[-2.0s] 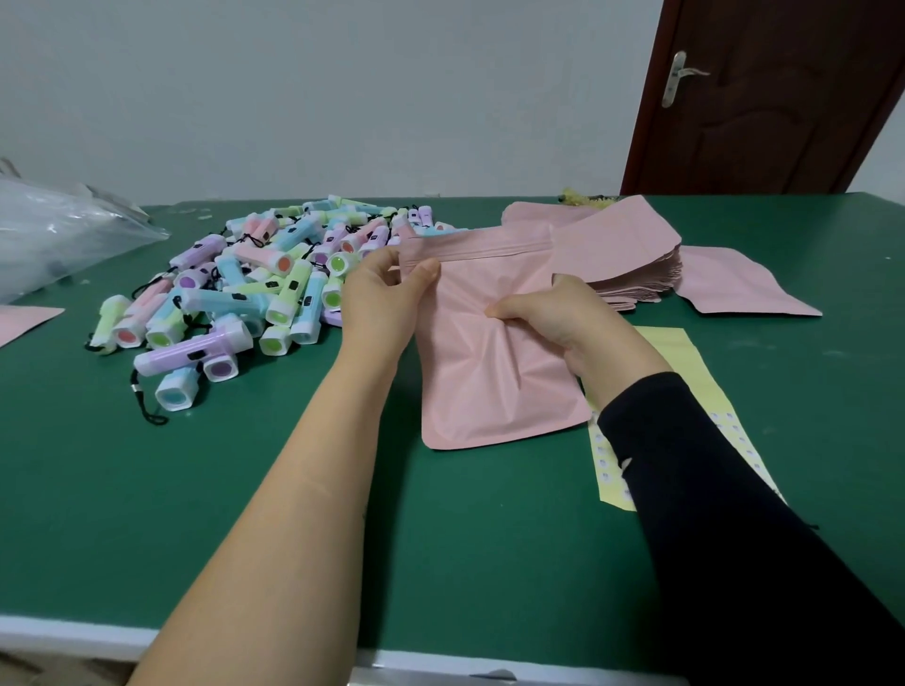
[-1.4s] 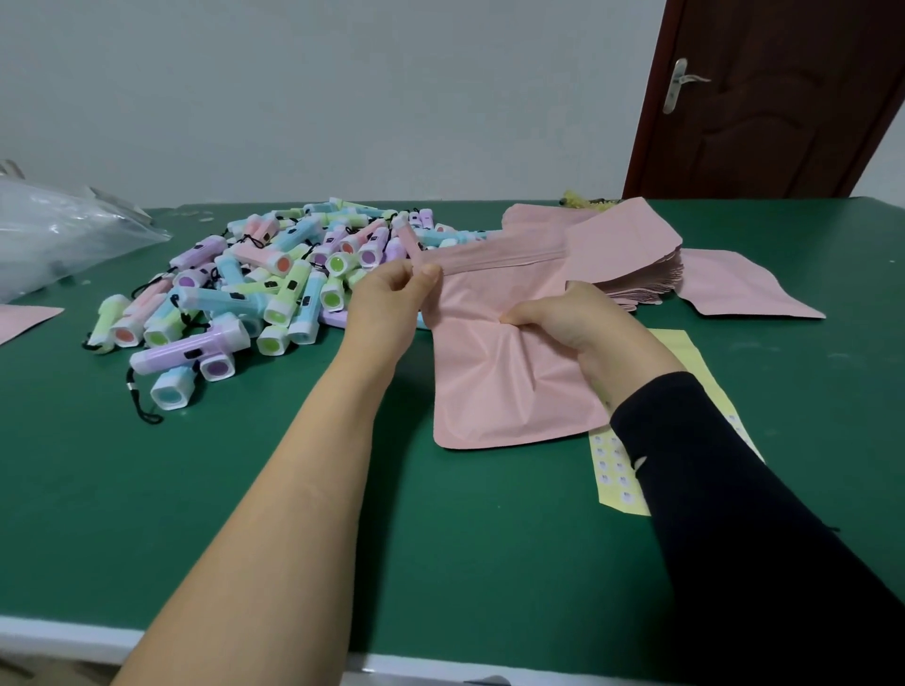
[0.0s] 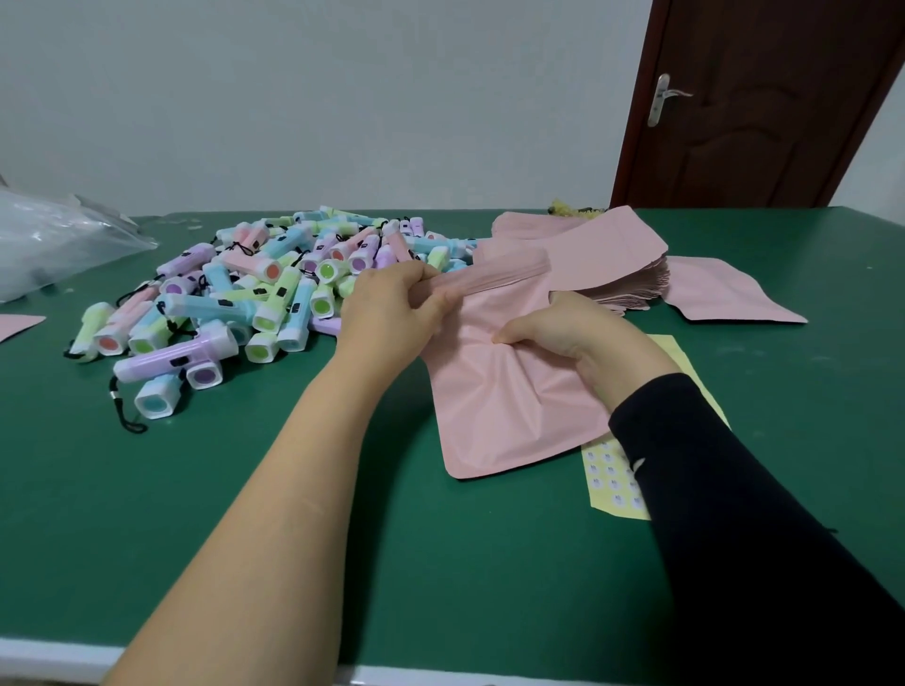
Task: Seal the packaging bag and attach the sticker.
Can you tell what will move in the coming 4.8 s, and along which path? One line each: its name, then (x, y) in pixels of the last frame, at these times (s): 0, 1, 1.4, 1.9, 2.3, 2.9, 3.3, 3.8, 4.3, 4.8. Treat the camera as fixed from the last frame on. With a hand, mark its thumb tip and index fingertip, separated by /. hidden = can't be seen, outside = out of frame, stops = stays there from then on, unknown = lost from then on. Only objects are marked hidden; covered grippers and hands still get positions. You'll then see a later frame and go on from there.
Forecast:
pink zip packaging bag: (506, 365) (477, 399) (477, 395) (483, 387) (489, 385) (496, 375) (503, 364) (495, 354) (485, 370) (482, 371)
left hand: (454, 288)/(447, 286) (472, 272)/(470, 282) (468, 275)/(459, 293) (461, 284)/(454, 300) (451, 285)/(439, 309) (441, 288)/(426, 315) (441, 276)/(406, 315) (417, 272)/(418, 299) (444, 285)/(443, 282) (449, 284)/(449, 287)
right hand: (491, 342)/(507, 324) (451, 364)/(472, 342) (465, 365)/(469, 355) (472, 359)/(477, 349) (470, 355)/(480, 335) (480, 346)/(489, 327) (488, 335)/(495, 321) (487, 326)/(494, 318) (498, 276)/(497, 285) (506, 270)/(503, 288)

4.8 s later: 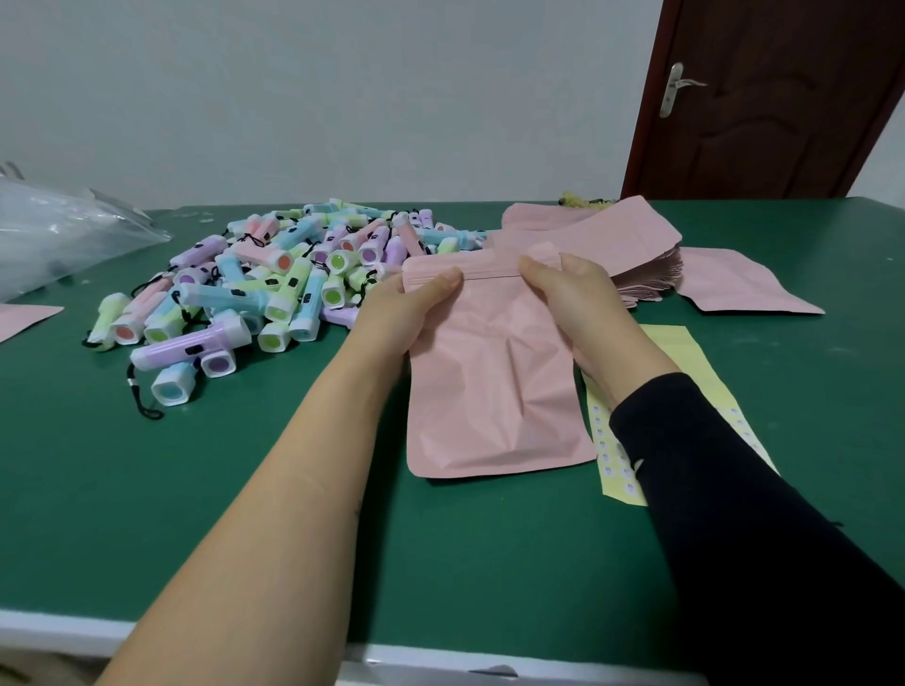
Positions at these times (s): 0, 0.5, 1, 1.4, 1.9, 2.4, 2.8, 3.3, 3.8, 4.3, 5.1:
pink zip packaging bag: (492, 361) (466, 328) (485, 269) (469, 266) (492, 249) (430, 227) (496, 268) (487, 307) (481, 325) (459, 358) (459, 358)
yellow sticker sheet: (679, 412) (679, 412) (679, 412) (679, 412) (679, 412) (679, 412) (679, 412) (679, 412) (679, 412) (679, 412) (652, 394)
left hand: (460, 274)/(460, 277) (404, 247)/(414, 253) (437, 287)/(426, 250) (442, 274)/(441, 269) (442, 270)/(396, 256) (441, 257)/(468, 253) (461, 277)/(473, 277) (461, 284)/(460, 264) (427, 283)/(425, 256) (433, 276)/(432, 237) (580, 378)/(557, 356)
right hand: (517, 259)/(514, 277) (484, 296)/(484, 298) (496, 275)/(503, 281) (482, 298)/(493, 292) (505, 277)/(498, 281) (456, 249)/(474, 205) (500, 270)/(506, 270) (504, 282)/(504, 284) (518, 291)/(512, 281) (576, 283)/(563, 267) (572, 371)/(568, 356)

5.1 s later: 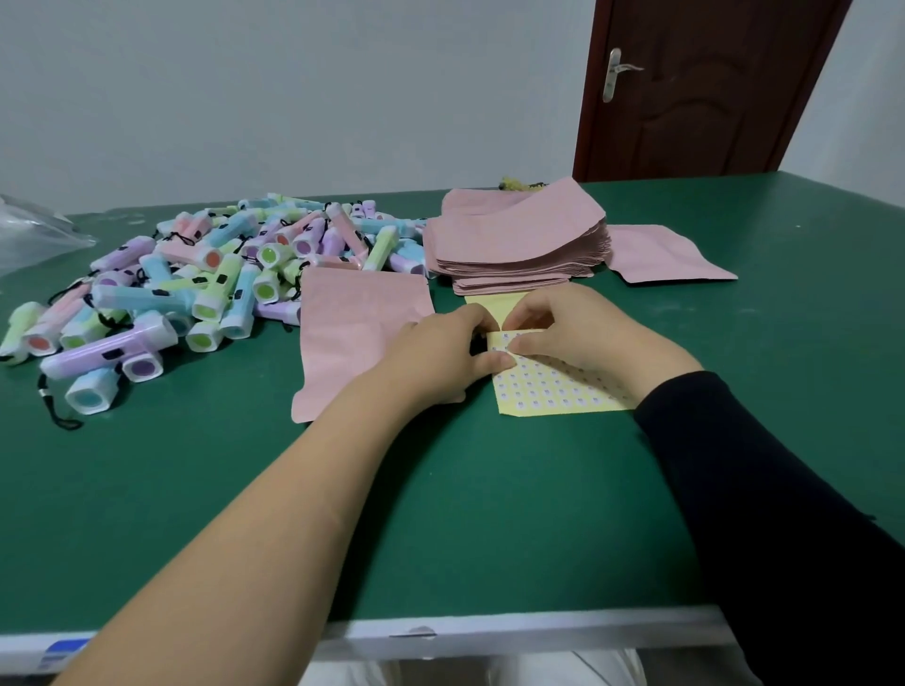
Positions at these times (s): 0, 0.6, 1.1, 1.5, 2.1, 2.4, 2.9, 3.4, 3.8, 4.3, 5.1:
pink zip packaging bag: (371, 339) (371, 339) (371, 339) (365, 336) (375, 318) (374, 316) (372, 316) (380, 302) (394, 281) (378, 270) (369, 220)
small round sticker: hidden (498, 334) (497, 312) (443, 285) (435, 279) (439, 279) (433, 278) (433, 262) (444, 241) (420, 219) (392, 163)
left hand: (513, 354)/(492, 335) (490, 331)/(485, 341) (496, 342)/(492, 336) (311, 294)/(277, 310) (343, 268)/(360, 263) (341, 264)/(362, 270) (340, 257)/(363, 261) (339, 249)/(360, 251) (379, 270)/(386, 263) (370, 259)/(374, 263) (372, 261)/(378, 246)
right hand: (506, 347)/(501, 333) (496, 336)/(497, 324) (492, 309)/(495, 313) (444, 280)/(440, 297) (441, 271)/(433, 279) (450, 269)/(441, 280) (440, 265)/(433, 268) (436, 241)/(463, 230) (438, 231)/(454, 255) (404, 271)/(412, 275) (410, 262)/(415, 259)

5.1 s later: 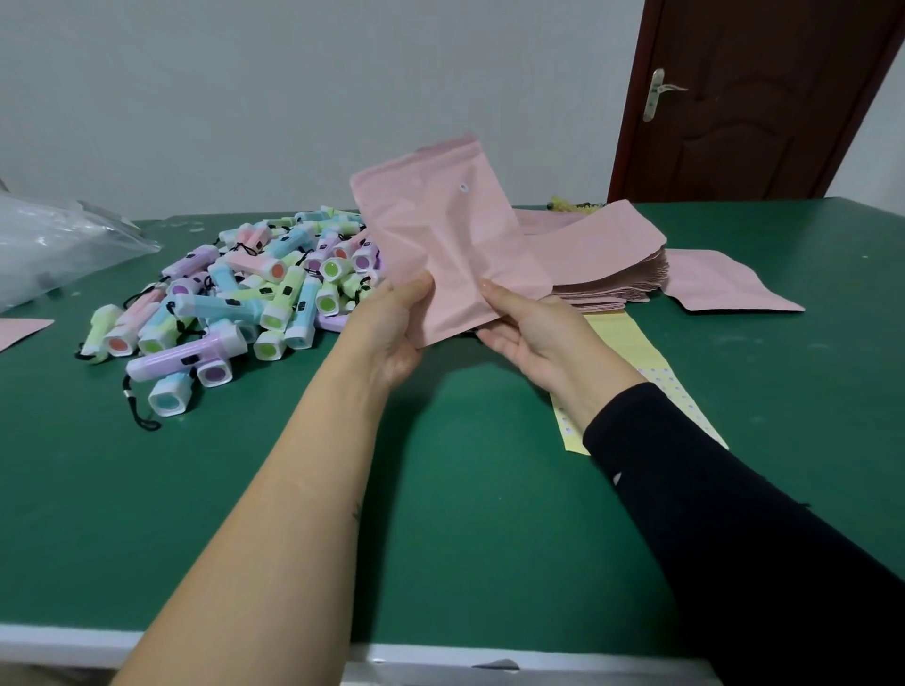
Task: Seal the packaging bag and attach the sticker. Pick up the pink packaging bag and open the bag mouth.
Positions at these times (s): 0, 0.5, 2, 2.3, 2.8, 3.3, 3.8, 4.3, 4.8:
pink zip packaging bag: (445, 243) (445, 245) (726, 244) (723, 260) (721, 269) stops
pink zip packaging bag: (587, 245) (587, 245) (587, 245) (587, 245) (587, 245) (587, 245) (554, 245) (527, 172) (446, 279)
left hand: (437, 280)/(441, 265) (448, 286)/(444, 271) (460, 293)/(462, 295) (465, 297)/(469, 297) (465, 298)/(473, 297) (483, 309)/(491, 304) (513, 327)/(519, 323) (481, 277)/(452, 283) (390, 279)/(389, 257)
right hand: (475, 283)/(479, 280) (474, 284)/(483, 287) (724, 259)/(729, 255) (715, 278)/(718, 272) (678, 302)/(705, 266) (638, 274)/(605, 236) (595, 287)/(587, 292) (591, 176)/(584, 209) (497, 256)/(482, 248)

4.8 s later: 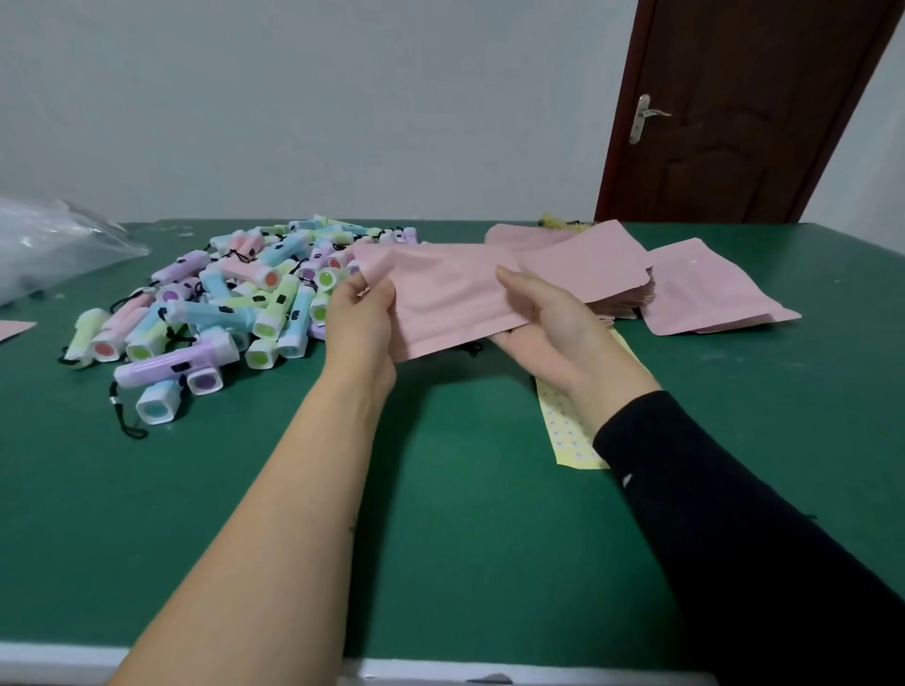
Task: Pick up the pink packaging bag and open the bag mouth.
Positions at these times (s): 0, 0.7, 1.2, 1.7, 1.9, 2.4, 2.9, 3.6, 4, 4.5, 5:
pink zip packaging bag: (445, 294) (476, 261) (469, 256) (467, 259) (465, 258) (467, 256) (485, 247) (449, 281) (451, 259) (473, 253) (467, 282)
left hand: (386, 291)/(384, 269) (491, 298)/(468, 290) (481, 294)/(472, 285) (476, 292)/(473, 283) (475, 288)/(474, 279) (467, 280)/(473, 282) (468, 276)/(474, 278) (458, 304)/(466, 327) (457, 284)/(472, 291) (463, 319)/(469, 244) (424, 322)/(425, 235)
right hand: (492, 272)/(477, 263) (496, 271)/(479, 277) (494, 275)/(469, 265) (483, 272)/(466, 269) (477, 269)/(463, 267) (487, 263)/(461, 262) (492, 280)/(478, 284) (492, 298)/(470, 262) (473, 299)/(456, 253) (477, 325)/(476, 265) (505, 319)/(502, 240)

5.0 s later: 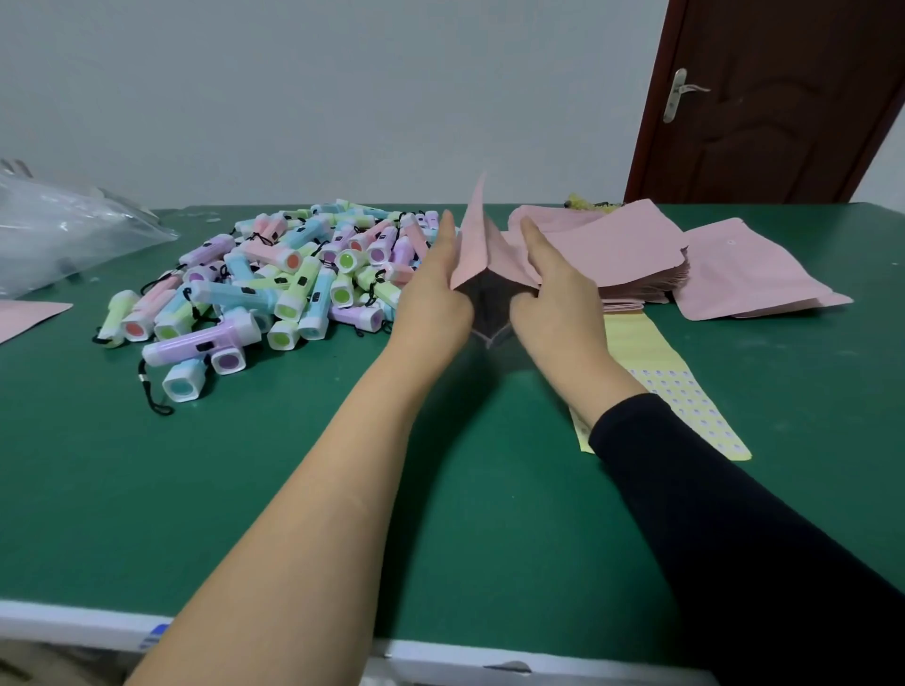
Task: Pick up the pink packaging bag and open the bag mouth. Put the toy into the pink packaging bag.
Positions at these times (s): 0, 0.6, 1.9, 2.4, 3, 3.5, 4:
pink zip packaging bag: (489, 262) (501, 251) (467, 259) (470, 253) (470, 255) (452, 251) (336, 225)
left hand: (445, 303)/(447, 214) (463, 287)/(445, 212) (458, 222)/(508, 244) (467, 233)/(489, 237) (479, 237)/(509, 243) (437, 226)/(456, 226) (288, 202)/(371, 212)
right hand: (529, 301)/(526, 218) (549, 303)/(535, 208) (530, 255)/(541, 245) (477, 286)/(462, 290) (470, 301)/(474, 282) (455, 304)/(428, 264) (465, 306)/(445, 277)

